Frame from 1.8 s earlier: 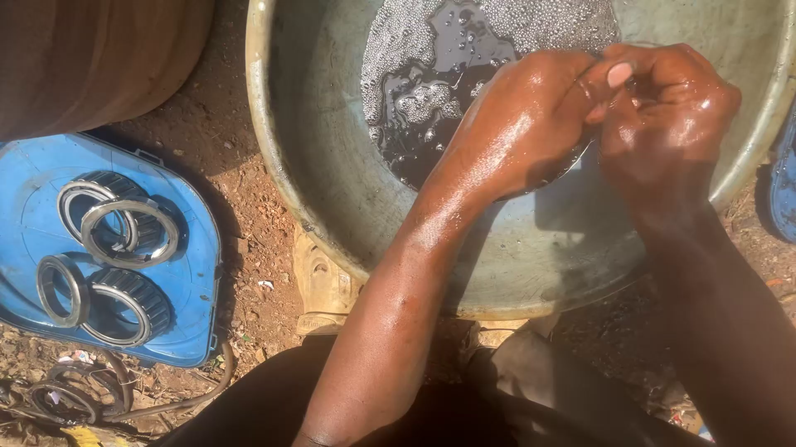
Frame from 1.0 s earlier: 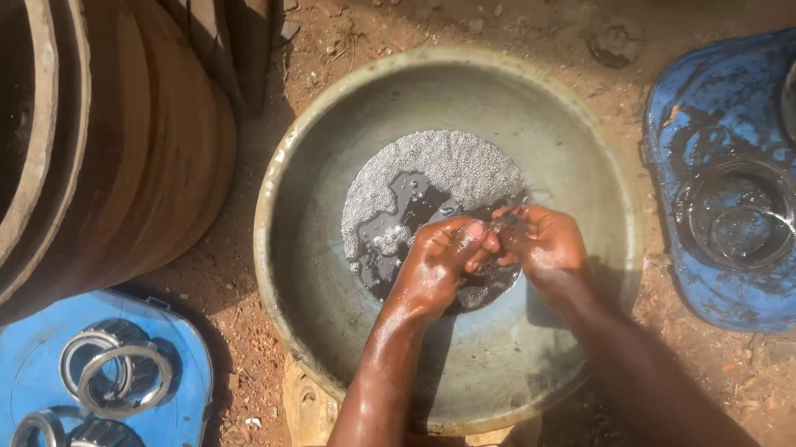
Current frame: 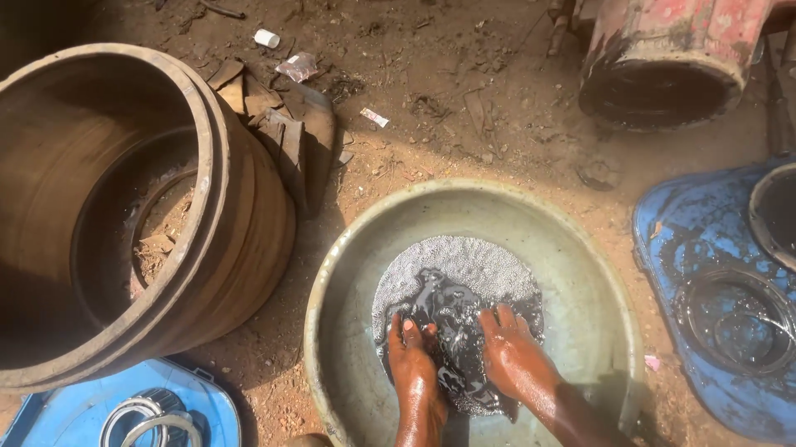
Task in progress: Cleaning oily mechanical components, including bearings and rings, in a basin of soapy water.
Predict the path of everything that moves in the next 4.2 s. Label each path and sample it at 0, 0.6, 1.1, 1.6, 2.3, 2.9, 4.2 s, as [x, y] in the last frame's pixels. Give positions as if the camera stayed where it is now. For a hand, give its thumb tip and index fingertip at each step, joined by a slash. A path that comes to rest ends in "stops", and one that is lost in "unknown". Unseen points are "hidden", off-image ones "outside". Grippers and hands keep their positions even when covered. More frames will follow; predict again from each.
dark oily cleaning rag: hidden hidden [538, 320] [540, 317] [560, 322] [566, 328] [569, 328]
thin metal ring: [442, 314] [462, 308] [490, 311] [519, 313] [547, 355] [559, 399] [525, 360]
left hand: [407, 325]/[407, 317] [486, 307]/[494, 342] [507, 320]/[519, 355] [504, 331]/[525, 338] [543, 335]/[548, 354] [572, 374]/[559, 382] [535, 347]/[527, 350]
right hand: [496, 356]/[499, 343] [507, 341]/[503, 296] [529, 328]/[528, 309] [523, 318]/[517, 311] [535, 324]/[537, 310] [538, 319]/[533, 325] [542, 334]/[543, 326]

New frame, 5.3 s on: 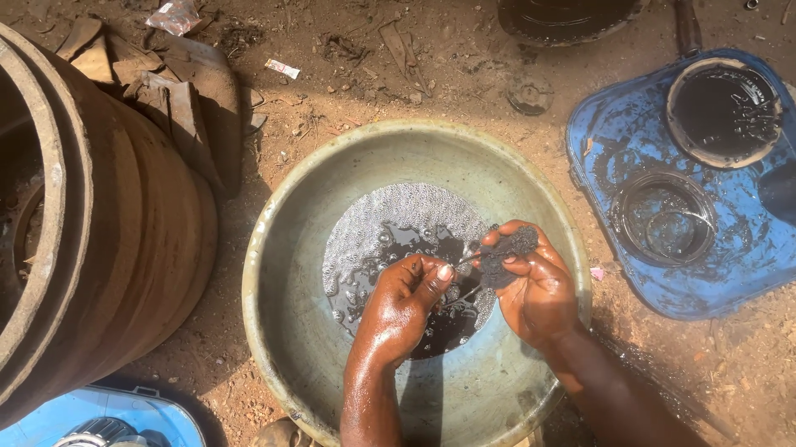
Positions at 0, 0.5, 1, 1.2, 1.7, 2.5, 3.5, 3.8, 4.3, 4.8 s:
dark oily cleaning rag: [504, 256] [490, 274] [513, 285] [515, 283] [506, 284] [487, 255] [507, 304] [495, 314] [492, 292] [495, 220]
thin metal ring: [463, 276] [402, 244] [409, 243] [411, 242] [410, 241] [411, 244] [414, 243] [410, 243] [422, 252] [442, 257]
left hand: [448, 269]/[452, 279] [388, 243]/[398, 254] [396, 240]/[404, 249] [397, 241]/[404, 249] [397, 240]/[405, 247] [399, 245]/[407, 250] [401, 242]/[410, 247] [399, 242]/[408, 248] [429, 255]/[413, 247] [459, 265]/[453, 237]
right hand: [513, 264]/[505, 230] [487, 258]/[480, 245] [542, 221]/[524, 277] [528, 228]/[533, 275] [518, 242]/[509, 260] [502, 252]/[478, 239] [502, 248]/[501, 262] [486, 271]/[480, 271] [479, 267]/[481, 257] [500, 225]/[509, 194]

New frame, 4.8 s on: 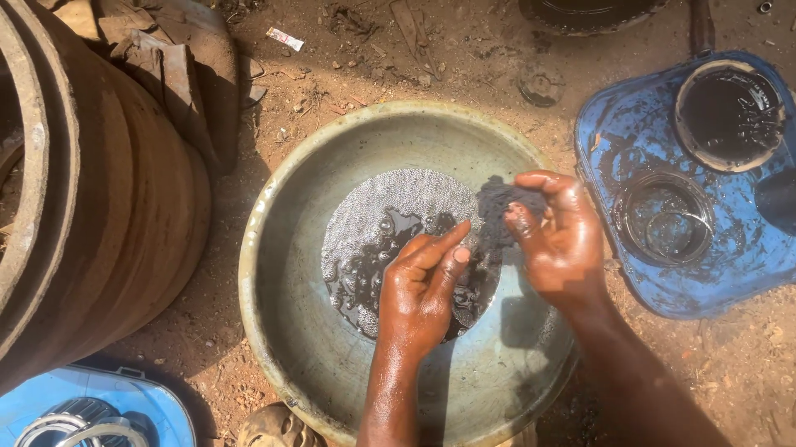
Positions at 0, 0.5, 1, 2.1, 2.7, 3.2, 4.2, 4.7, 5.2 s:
dark oily cleaning rag: [504, 209] [507, 237] [486, 239] [490, 299] [515, 283] [502, 279] [464, 303] [471, 268] [497, 245]
thin metal ring: [447, 244] [470, 250] [494, 257] [477, 260] [400, 208] [414, 214] [457, 203] [243, 405] outside
left hand: [465, 253]/[459, 224] [444, 240]/[439, 219] [487, 271]/[479, 230] [487, 272]/[490, 264] [390, 234]/[398, 223] [425, 236]/[435, 229] [418, 234]/[430, 223] [234, 437]/[242, 426] outside
right hand: [508, 214]/[521, 183] [514, 248]/[510, 214] [486, 264]/[476, 253] [499, 264]/[479, 266] [526, 278]/[498, 242] [493, 272]/[487, 246] [464, 295]/[449, 267] [464, 269]/[453, 258] [498, 270]/[491, 263]

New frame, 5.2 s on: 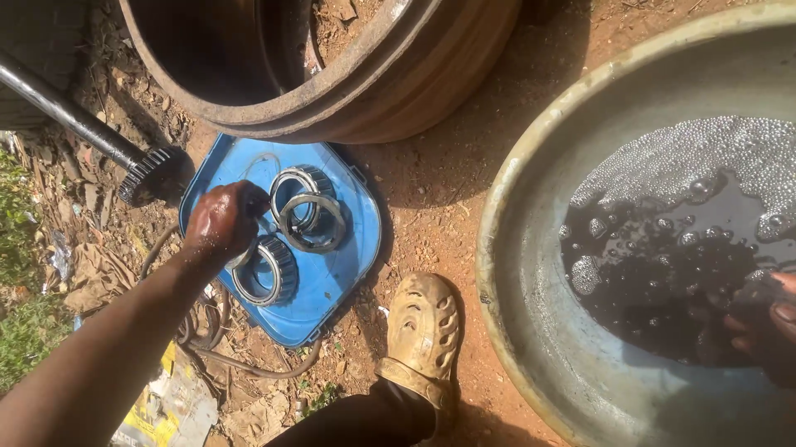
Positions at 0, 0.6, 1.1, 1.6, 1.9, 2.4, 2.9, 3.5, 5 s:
dark oily cleaning rag: [759, 300] [755, 372] outside [746, 216] outside hidden hidden hidden hidden
thin metal ring: [261, 186] hidden hidden [423, 232] stops
thin metal ring: hidden hidden hidden hidden hidden hidden [752, 334] outside outside
left hand: [265, 206]/[269, 204] [305, 192]/[310, 177] outside outside [740, 280]/[725, 232] [649, 298]/[671, 271] [717, 328]/[716, 321] outside outside
right hand: [746, 328]/[735, 313] outside/[785, 329] outside outside outside [704, 380]/[708, 330] [792, 349]/[783, 315] outside outside

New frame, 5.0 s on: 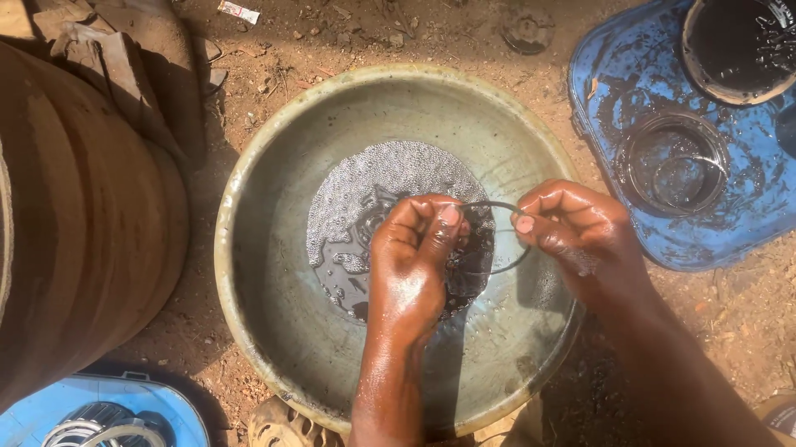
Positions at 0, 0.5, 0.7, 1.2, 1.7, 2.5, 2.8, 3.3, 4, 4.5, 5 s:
thin metal ring: [489, 237] [482, 230] [482, 233] [477, 214] [460, 201] [502, 237] [497, 243] [392, 199] [400, 230] [404, 236] [382, 207]
left hand: [460, 215]/[463, 212] [437, 207]/[445, 207] [464, 220]/[466, 210] [432, 203]/[443, 190] [403, 201]/[420, 192] [467, 214]/[483, 211] [466, 216]/[480, 213] [356, 204]/[370, 199] [375, 253]/[373, 248] [407, 241]/[404, 246] [347, 219]/[355, 213]
right hand: [524, 226]/[521, 223] [519, 214]/[515, 211] [514, 222]/[514, 218] [526, 226]/[518, 221] [490, 248]/[485, 243] [535, 216]/[532, 206] [520, 221]/[519, 207] [478, 252]/[466, 242] [459, 252]/[458, 241] [421, 252]/[432, 250] [427, 259]/[432, 262]

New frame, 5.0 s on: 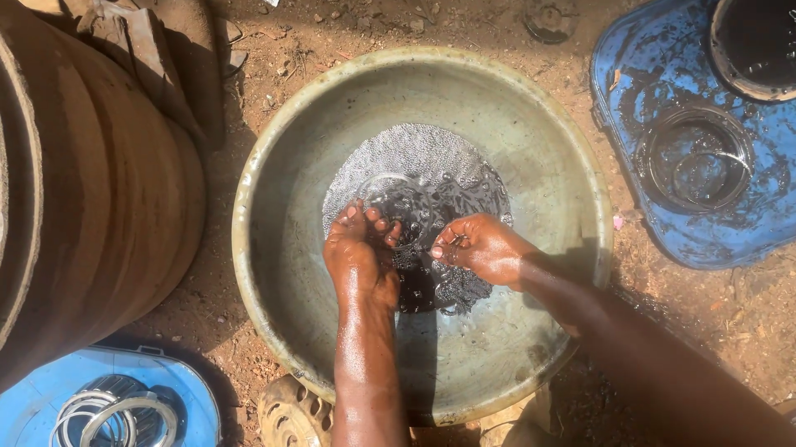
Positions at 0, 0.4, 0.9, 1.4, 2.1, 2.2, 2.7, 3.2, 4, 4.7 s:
thin metal ring: [391, 199] [402, 209] [379, 199] [407, 212] [397, 221] hidden hidden hidden [432, 182] [470, 184]
left hand: [355, 209]/[363, 203] [365, 211]/[372, 204] [343, 210]/[349, 204] [391, 211]/[389, 199] [400, 251]/[396, 235] [387, 247]/[386, 231] [388, 229]/[363, 208] [391, 232]/[378, 226] [443, 216]/[428, 216] [460, 222]/[449, 202]
right hand: [434, 253]/[438, 256] [430, 239]/[428, 235] [486, 206]/[478, 193] [492, 226]/[501, 191] [473, 255]/[485, 245] [458, 255]/[467, 230] [478, 289]/[454, 264] [468, 266]/[455, 256] [473, 222]/[470, 215] [480, 215]/[491, 209]

